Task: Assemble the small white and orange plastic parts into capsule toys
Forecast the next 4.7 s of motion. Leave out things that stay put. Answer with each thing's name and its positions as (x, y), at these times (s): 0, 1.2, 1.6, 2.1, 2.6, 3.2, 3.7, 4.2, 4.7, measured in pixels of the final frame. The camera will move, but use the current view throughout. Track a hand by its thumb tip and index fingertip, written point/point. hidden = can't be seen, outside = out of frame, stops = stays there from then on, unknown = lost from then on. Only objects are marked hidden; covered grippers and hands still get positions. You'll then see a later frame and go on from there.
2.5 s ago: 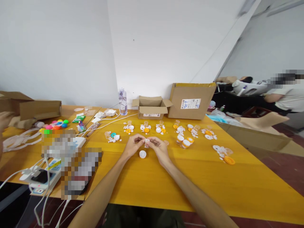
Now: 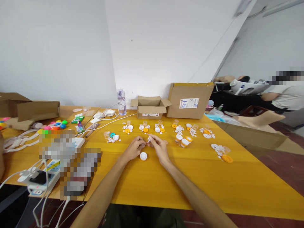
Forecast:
small white plastic toy mechanism: (150, 138) (145, 140) (144, 140) (144, 140) (144, 140) (144, 141) (144, 140) (143, 140) (139, 136)
left hand: (143, 146)/(148, 148) (144, 141)/(145, 140) (144, 141)/(145, 140) (145, 140)/(146, 140) (145, 140)/(146, 140) (145, 141)/(145, 141) (146, 141)/(144, 141) (145, 140)/(143, 140) (140, 136)/(137, 135)
right hand: (148, 138)/(147, 135) (144, 143)/(144, 140) (144, 143)/(144, 141) (144, 142)/(144, 141) (144, 142)/(144, 140) (144, 142)/(144, 140) (143, 143)/(144, 140) (143, 142)/(144, 139) (139, 164)/(139, 145)

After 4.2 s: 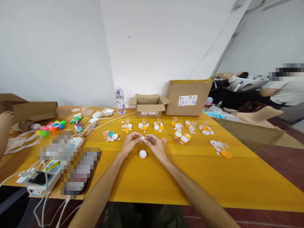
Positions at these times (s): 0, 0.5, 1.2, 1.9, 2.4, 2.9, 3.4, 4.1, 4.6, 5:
small white plastic toy mechanism: (143, 138) (138, 134) (143, 138) (144, 138) (144, 139) (144, 138) (143, 137) (143, 137) (144, 137) (146, 139)
round white plastic base: (143, 154) (143, 153) (144, 146) stops
left hand: (144, 138)/(142, 138) (139, 134)/(136, 133) (144, 139)/(143, 138) (145, 140)/(143, 139) (146, 140)/(143, 139) (146, 140)/(143, 137) (145, 140)/(142, 137) (145, 139)/(142, 136) (146, 140)/(144, 137) (148, 142)/(146, 138)
right hand: (142, 141)/(143, 138) (138, 162)/(139, 143) (145, 139)/(144, 139) (143, 139)/(144, 141) (143, 140)/(145, 141) (144, 139)/(145, 140) (145, 138)/(144, 137) (145, 139)/(144, 139) stops

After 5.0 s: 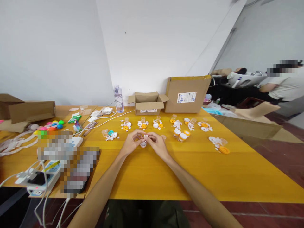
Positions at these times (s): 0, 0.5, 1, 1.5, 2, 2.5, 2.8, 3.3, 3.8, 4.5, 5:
small white plastic toy mechanism: (145, 137) (147, 136) (144, 140) (143, 141) (143, 141) (143, 141) (144, 141) (143, 141) (143, 140) (139, 134) (140, 136)
round white plastic base: (143, 144) (143, 143) (143, 143) (143, 143) (143, 142) (143, 142) (143, 142) (143, 142) (143, 142) (142, 136) (143, 137)
left hand: (147, 140)/(146, 136) (147, 149)/(145, 141) (144, 146)/(145, 142) (144, 145)/(145, 143) (145, 146)/(145, 143) (146, 146)/(145, 144) (145, 146)/(145, 144) (145, 146)/(145, 143) (145, 146)/(145, 143) (144, 139)/(142, 132) (146, 141)/(144, 135)
right hand: (143, 137)/(144, 138) (145, 136)/(146, 136) (143, 140)/(141, 141) (143, 140)/(140, 141) (144, 140)/(140, 142) (143, 140)/(140, 143) (143, 139)/(141, 143) (143, 140)/(141, 143) (144, 140)/(142, 143) (145, 135)/(145, 135) (144, 137)/(143, 137)

